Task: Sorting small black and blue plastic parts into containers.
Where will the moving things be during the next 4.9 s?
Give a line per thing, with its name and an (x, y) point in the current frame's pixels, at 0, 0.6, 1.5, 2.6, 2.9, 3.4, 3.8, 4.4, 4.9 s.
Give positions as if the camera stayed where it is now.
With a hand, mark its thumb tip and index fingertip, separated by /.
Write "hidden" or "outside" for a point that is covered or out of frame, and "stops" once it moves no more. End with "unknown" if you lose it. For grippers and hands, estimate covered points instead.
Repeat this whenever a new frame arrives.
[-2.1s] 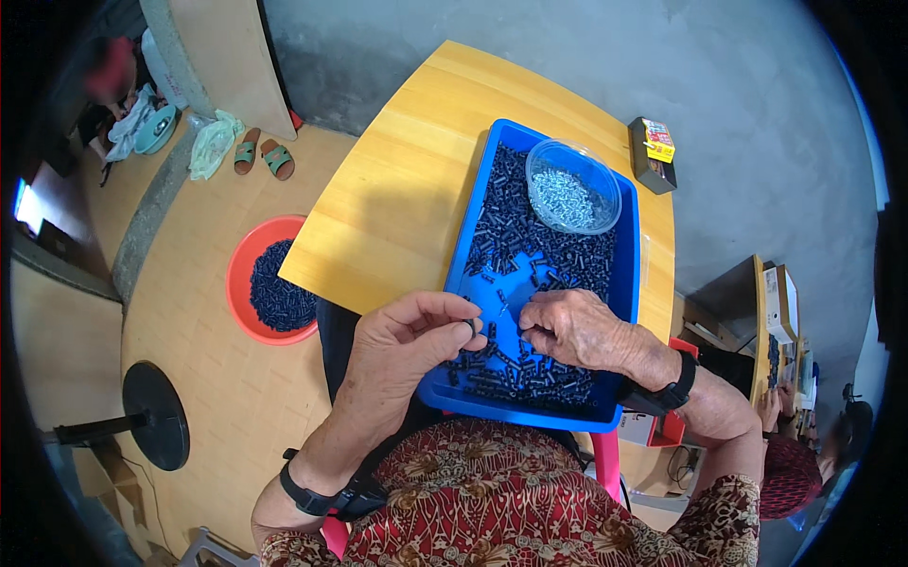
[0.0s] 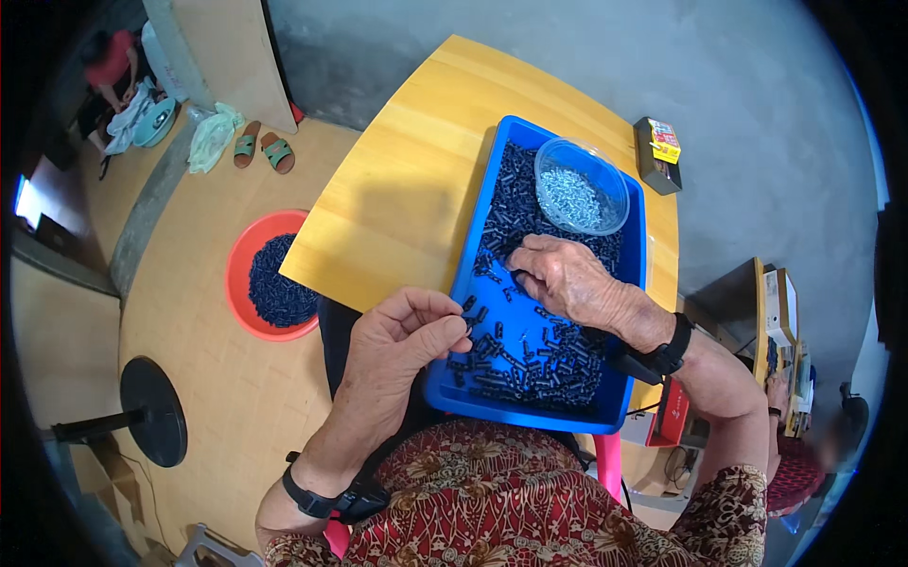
small black plastic sleeve: (467, 327) (471, 320) (530, 322) (561, 319) (561, 319) (558, 316) (556, 317) (558, 317) (566, 318)
left hand: (458, 321)/(457, 307) (464, 324)/(464, 301) (520, 325)/(524, 308) (552, 322)/(554, 312) (554, 324)/(556, 314) (549, 320)/(553, 311) (545, 317)/(549, 310) (549, 318)/(554, 316) (557, 318)/(564, 313)
right hand: (526, 280)/(520, 271) (513, 282)/(512, 270) (569, 307)/(559, 299) (578, 322)/(578, 314) (578, 322)/(578, 313) (571, 326)/(586, 309) (557, 334)/(577, 317) (554, 335)/(576, 311) (561, 330)/(584, 311)

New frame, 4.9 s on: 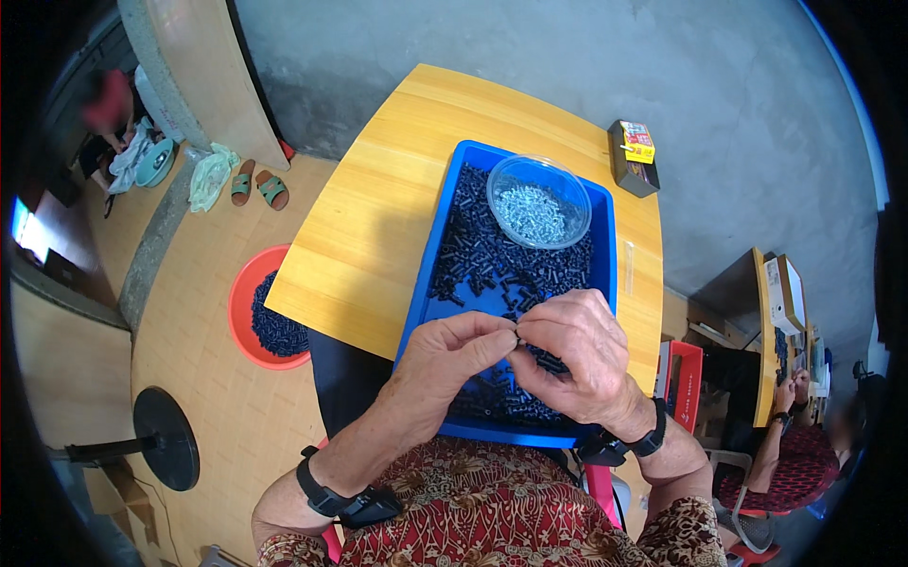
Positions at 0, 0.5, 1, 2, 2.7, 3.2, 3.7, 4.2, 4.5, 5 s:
small black plastic sleeve: (516, 335) (512, 337) hidden hidden hidden hidden (453, 321) (450, 324) (478, 324) (499, 324)
left hand: (505, 336)/(517, 330) (504, 339)/(514, 335) (503, 331)/(513, 324) (498, 333)/(507, 329) (496, 328)/(505, 320) (496, 328)/(507, 321) (450, 331)/(456, 319) (450, 334)/(455, 321) (477, 335)/(480, 322) (497, 338)/(496, 319)
right hand: (514, 347)/(526, 328) (510, 348)/(521, 329) (512, 345)/(515, 318) (506, 343)/(511, 322) (513, 339)/(515, 319) (509, 338)/(508, 315) (528, 346)/(525, 338) (525, 354)/(518, 347) (513, 352)/(518, 342) (516, 353)/(523, 336)

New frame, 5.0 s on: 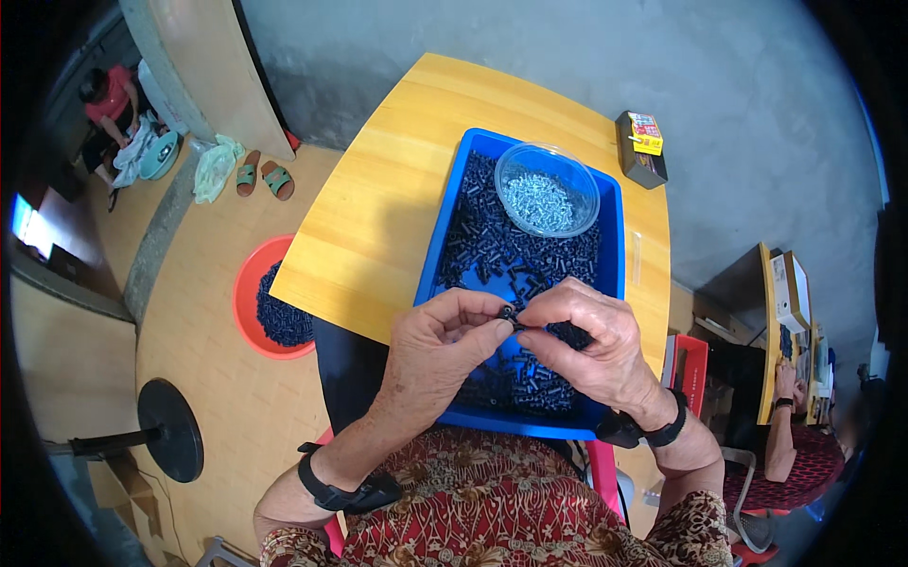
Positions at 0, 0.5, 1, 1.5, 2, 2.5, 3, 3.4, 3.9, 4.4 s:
small black plastic sleeve: (506, 312) (514, 313) (528, 324) (541, 326) (546, 324) (540, 325) (534, 335) (547, 321) (556, 323) (556, 325)
small silver screw: (519, 327) (533, 317) (545, 317) (555, 319) (558, 318) (549, 319) hidden hidden hidden hidden
left hand: (504, 326)/(504, 307) (511, 325)/(515, 308) (523, 338)/(525, 319) (534, 340)/(537, 321) (540, 339)/(546, 325) (534, 335)/(530, 323) (527, 342)/(529, 332) (537, 327)/(544, 320) (549, 329)/(556, 329) (549, 335)/(553, 331)
right hand: (524, 341)/(531, 324) (540, 327)/(548, 318) (551, 326)/(559, 313) (562, 326)/(569, 314) (565, 326)/(573, 313) (552, 330)/(564, 324) (542, 349)/(549, 332) (544, 342)/(559, 310) (552, 341)/(568, 315) (561, 330)/(567, 319)

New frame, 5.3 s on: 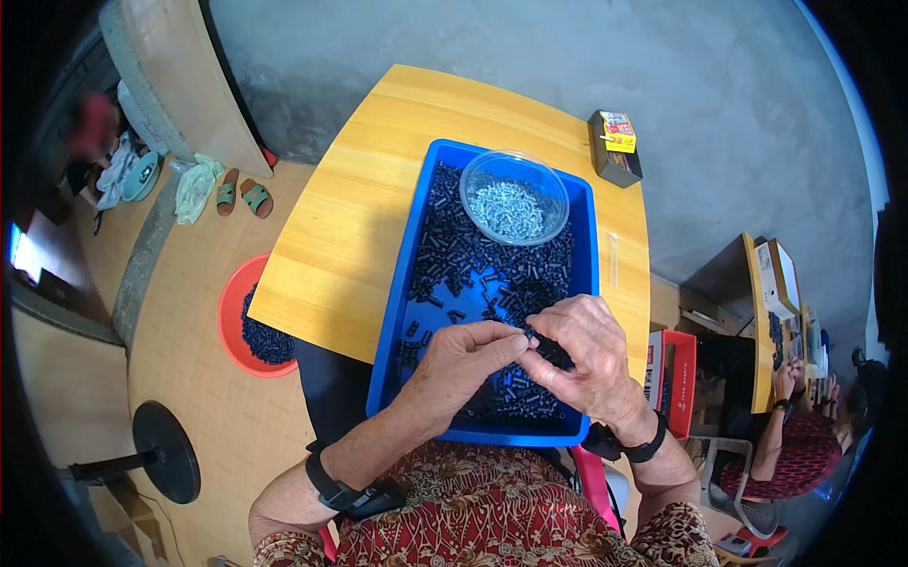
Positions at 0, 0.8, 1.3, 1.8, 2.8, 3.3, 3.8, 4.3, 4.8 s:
small black plastic sleeve: hidden hidden hidden hidden hidden hidden (489, 326) (477, 329) (487, 356)
left hand: (521, 341)/(531, 341) (518, 350)/(523, 346) (515, 350)/(520, 348) (507, 340)/(515, 341) (233, 305)/(234, 290) (406, 374)/(415, 359) (405, 367)/(413, 353) (417, 360)/(425, 345) (473, 364)/(479, 338)
right hand: (522, 354)/(535, 326) (522, 351)/(540, 347) (517, 357)/(534, 358) (514, 354)/(528, 335) (549, 328)/(549, 317) (556, 332)/(560, 326) (506, 335)/(500, 326) (496, 341)/(490, 326) (494, 368)/(492, 348)

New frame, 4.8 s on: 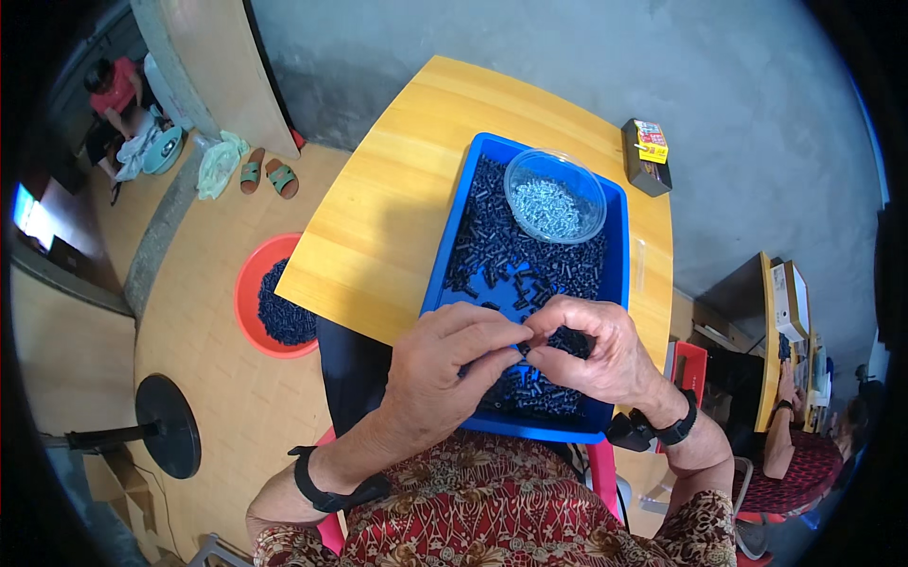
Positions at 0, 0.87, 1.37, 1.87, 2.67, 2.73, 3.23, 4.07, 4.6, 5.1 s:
small black plastic sleeve: (525, 347) (532, 339) (533, 338) (525, 334) (459, 319) (459, 318) (468, 320) (514, 324) (492, 316) (496, 320)
left hand: (510, 355)/(519, 329) (522, 336)/(530, 336) (524, 339)/(532, 337) (518, 332)/(524, 329) (460, 333)/(458, 316) (460, 333)/(456, 315) (465, 333)/(463, 316) (512, 341)/(512, 326) (486, 326)/(489, 313) (491, 331)/(493, 320)
right hand: (530, 360)/(530, 340) (534, 357)/(541, 328) (532, 354)/(541, 328) (525, 344)/(532, 320) (544, 334)/(539, 323) (533, 343)/(525, 332) (523, 350)/(513, 340) (540, 348)/(540, 342) (524, 369)/(515, 355) (529, 359)/(525, 350)

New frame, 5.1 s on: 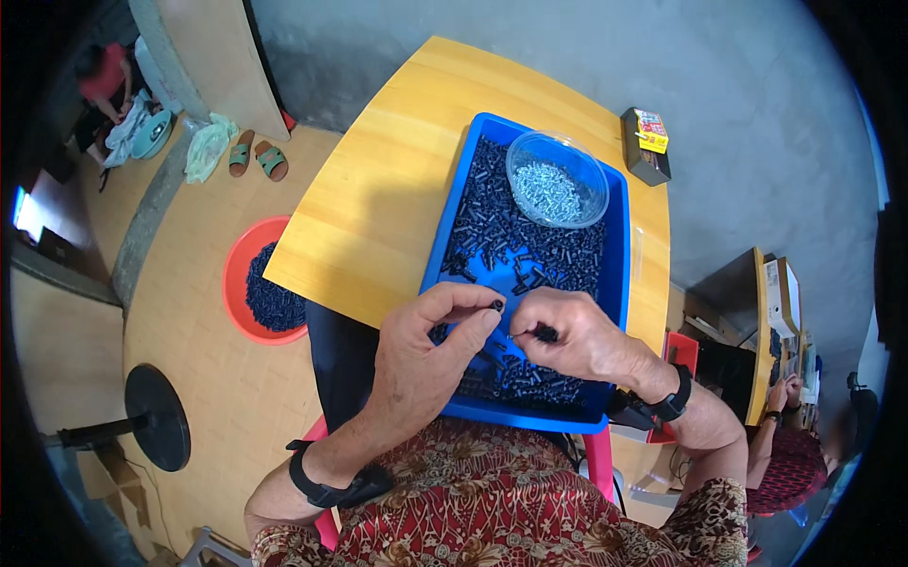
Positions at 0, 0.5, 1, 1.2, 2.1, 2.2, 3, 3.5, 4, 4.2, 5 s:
small black plastic sleeve: (497, 305) (520, 306) (524, 311) (523, 307) (530, 309) (531, 310) (541, 320) (545, 320) (542, 321) stops
small silver screw: (514, 336) (537, 325) (536, 329) (540, 322) (564, 310) (566, 311) (575, 305) (562, 310) (558, 314) (553, 316) (551, 320)
left hand: (492, 317)/(493, 304) (515, 320)/(519, 305) (522, 325)/(521, 306) (522, 322)/(519, 302) (527, 322)/(527, 306) (528, 323)/(530, 307) (540, 335)/(539, 320) (542, 335)/(540, 316) (540, 335)/(537, 318) (539, 334)/(536, 318) (532, 332)/(530, 318)
right hand: (527, 345)/(524, 337) (542, 338)/(547, 326) (540, 341)/(549, 328) (545, 338)/(551, 320) (559, 321)/(563, 311) (565, 315)/(565, 309) (583, 299)/(574, 294) (567, 309)/(568, 302) (561, 319)/(561, 310) (556, 322)/(555, 313) (551, 330)/(554, 320)

